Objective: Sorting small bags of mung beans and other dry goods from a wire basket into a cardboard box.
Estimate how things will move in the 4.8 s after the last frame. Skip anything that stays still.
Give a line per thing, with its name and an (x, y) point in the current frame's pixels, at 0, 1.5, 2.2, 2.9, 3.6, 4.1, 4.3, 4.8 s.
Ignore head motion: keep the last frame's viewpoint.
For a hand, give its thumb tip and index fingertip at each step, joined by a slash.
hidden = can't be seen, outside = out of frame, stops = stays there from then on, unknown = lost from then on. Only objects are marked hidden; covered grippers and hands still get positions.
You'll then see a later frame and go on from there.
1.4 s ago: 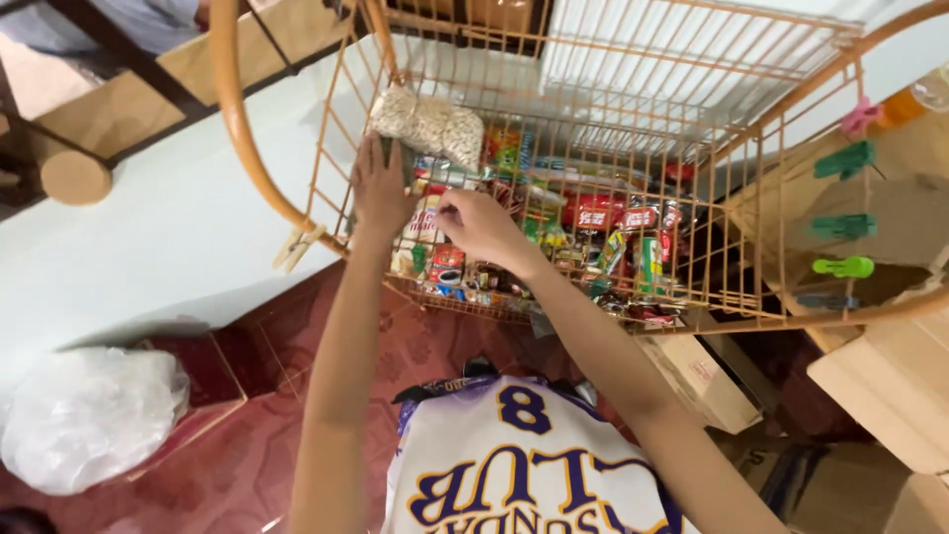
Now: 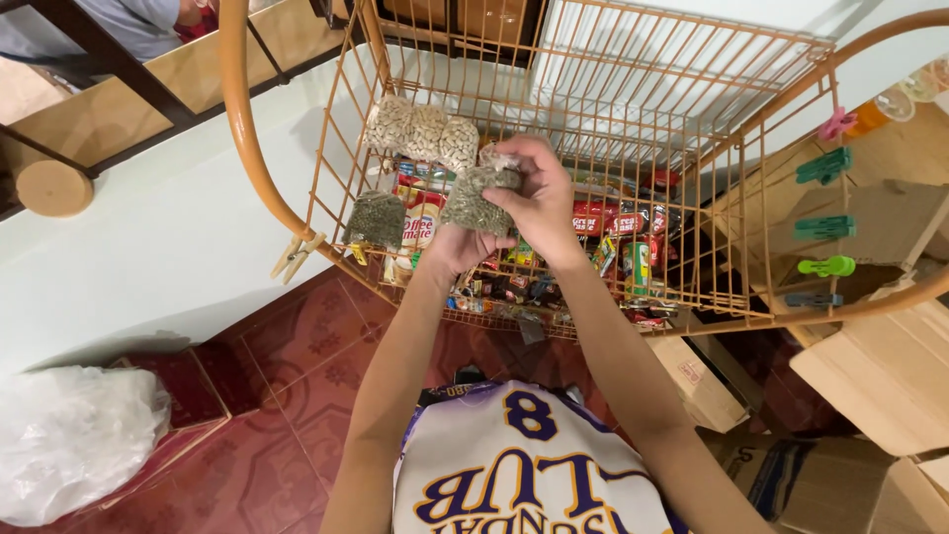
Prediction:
bag of green mung beans: (480, 200) (507, 204) (515, 218) (544, 214) outside outside outside outside
left hand: (480, 185)/(508, 183) (525, 230)/(521, 197) (532, 246)/(535, 216) (536, 207)/(520, 196) (726, 302)/(731, 240) (880, 364)/(889, 307) (933, 329)/(929, 278) (901, 271)/(883, 244)
right hand: (483, 188)/(496, 152) (542, 167)/(532, 148) (538, 202)/(532, 201) (543, 228)/(547, 213) (740, 306)/(791, 266) (880, 352)/(944, 316) outside outside

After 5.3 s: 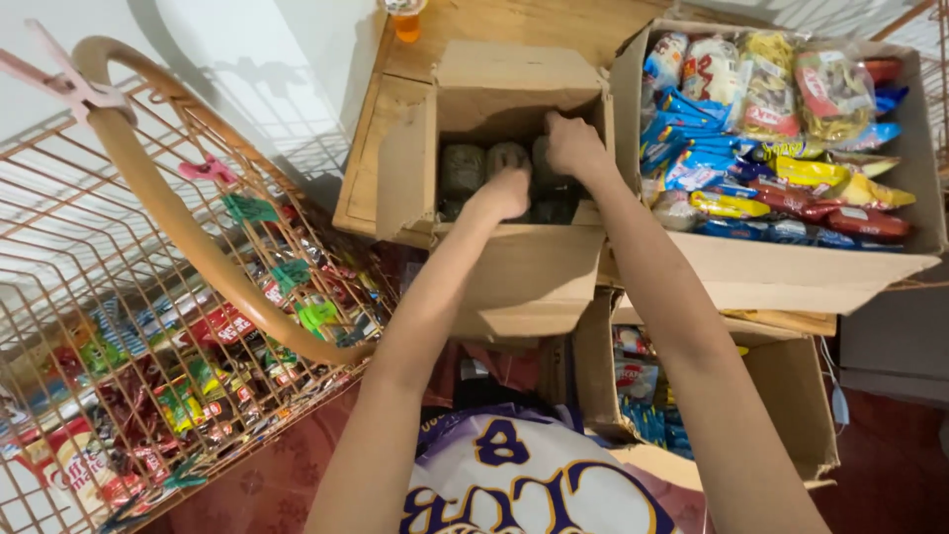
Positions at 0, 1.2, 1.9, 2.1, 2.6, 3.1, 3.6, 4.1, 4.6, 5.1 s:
bag of green mung beans: (547, 163) (544, 167) (576, 171) stops
bag of green mung beans: outside outside outside outside outside outside outside outside outside (17, 527)
left hand: (515, 195)/(524, 164) (528, 231)/(547, 171) (523, 223)/(523, 220) (522, 231)/(523, 222) (537, 187)/(540, 163) (342, 393)/(314, 386) (177, 448)/(161, 432) outside (52, 533)/outside (44, 530)/outside
right hand: (556, 144)/(555, 130) (551, 166)/(553, 166) (545, 225)/(545, 222) (545, 228)/(544, 224) (545, 186)/(548, 160) (331, 391)/(321, 381) (185, 440)/(170, 422) (70, 515)/(58, 497) (90, 500)/(39, 471) (67, 481)/(41, 476)

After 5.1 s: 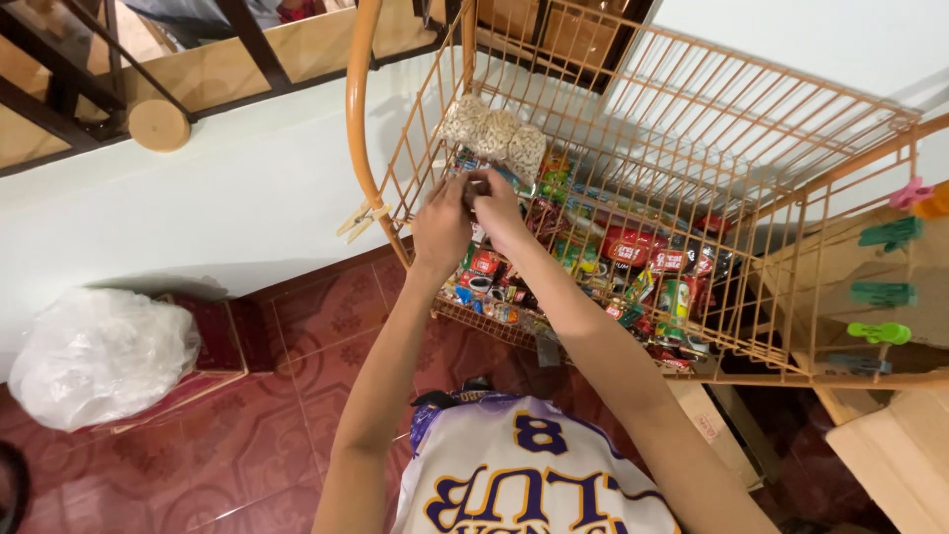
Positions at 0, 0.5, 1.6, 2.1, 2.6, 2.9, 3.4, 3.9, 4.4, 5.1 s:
bag of green mung beans: (474, 193) (567, 215) (606, 229) (644, 258) (809, 413) (947, 533) outside (895, 391) (852, 374) (876, 387)
left hand: (457, 205)/(461, 167) (569, 213)/(555, 197) (607, 263)/(609, 201) (630, 293)/(646, 247) (763, 438)/(811, 397) outside outside (836, 359)/(830, 356) (810, 342)/(803, 340) (854, 359)/(863, 354)
right hand: (468, 194)/(464, 177) (600, 204)/(596, 184) (617, 203)/(617, 197) (660, 225)/(668, 208) (819, 398)/(857, 405) outside outside (890, 392)/(906, 375) (862, 383)/(855, 372) (896, 390)/(899, 385)

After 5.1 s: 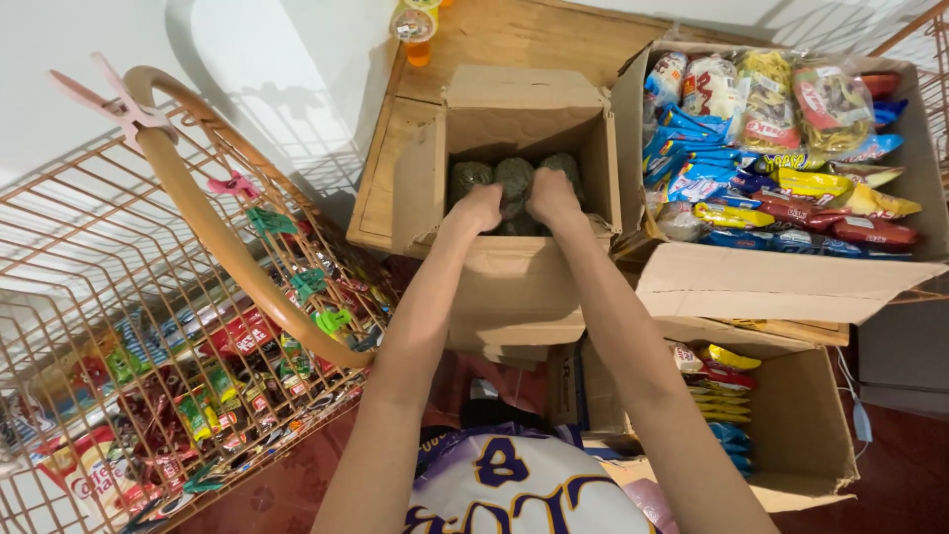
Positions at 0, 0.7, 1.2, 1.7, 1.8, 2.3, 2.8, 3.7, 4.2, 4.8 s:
bag of white beans: outside outside outside outside outside outside outside (60, 490) (95, 488) (180, 480)
left hand: (494, 209)/(500, 194) (488, 207)/(489, 202) (535, 211)/(543, 190) (269, 492)/(250, 482) (227, 477)/(210, 456) (61, 493)/(38, 478) (14, 472)/outside (47, 476)/(58, 455) (150, 479)/(155, 434) (220, 489)/(226, 422)
right hand: (536, 198)/(537, 189) (528, 198)/(522, 195) (563, 189)/(569, 175) (287, 473)/(289, 468) (216, 470)/(216, 465) (90, 477)/(82, 461) (23, 489)/(17, 444) (37, 463)/(86, 419) (87, 463)/(87, 438) (178, 420)/(170, 409)

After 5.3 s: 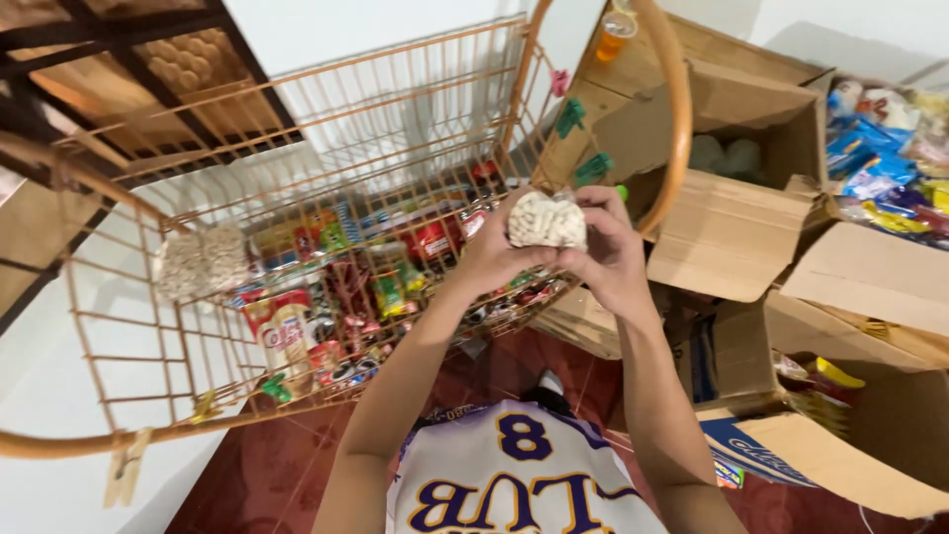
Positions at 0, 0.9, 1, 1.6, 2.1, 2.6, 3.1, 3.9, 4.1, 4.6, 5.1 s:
bag of white beans: (547, 223) (812, 171) (810, 148) (727, 135) (703, 189) (693, 190) (689, 192) (771, 161) (771, 161) hidden hidden
left hand: (558, 258)/(543, 194) (839, 167)/(805, 122) (817, 142)/(792, 110) (748, 111)/(717, 112) (700, 175)/(707, 161) (675, 161)/(673, 155) (666, 166)/(670, 162) (754, 179)/(770, 136) (688, 191)/(702, 157) (462, 223)/(463, 209) (302, 256)/(239, 225)
right hand: (558, 258)/(559, 221) (820, 187)/(844, 135) (822, 160)/(855, 108) (777, 140)/(781, 125) (737, 151)/(732, 145) (708, 166)/(706, 166) (703, 167)/(701, 171) (754, 157)/(763, 122) (684, 172)/(690, 152) (488, 218)/(484, 210) (374, 283)/(370, 273)

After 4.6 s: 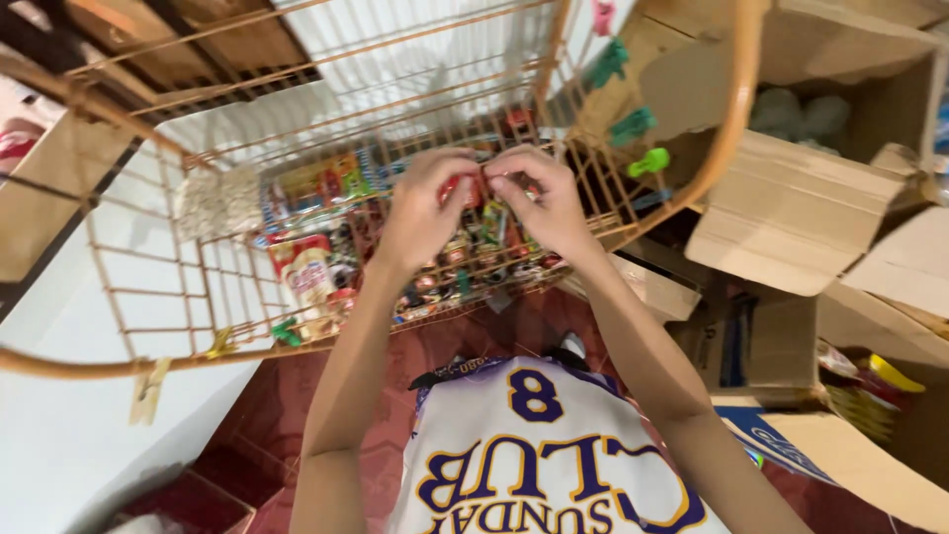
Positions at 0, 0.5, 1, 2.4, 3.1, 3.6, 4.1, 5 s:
bag of white beans: (239, 200) (239, 200) (246, 184) (395, 220) (413, 220) (421, 232) (430, 222) (884, 222)
left hand: (467, 182)/(469, 167) (305, 195)/(240, 155) (285, 177)/(276, 161) (418, 198)/(411, 181) (446, 244)/(427, 197) (445, 246)/(427, 191) (450, 226)/(448, 192) (830, 267)/(832, 187)
right hand: (496, 180)/(493, 171) (372, 235)/(369, 223) (363, 250)/(364, 243) (416, 179)/(412, 166) (430, 164)/(435, 167) (438, 196)/(437, 183) (469, 185)/(463, 173) (823, 233)/(877, 193)

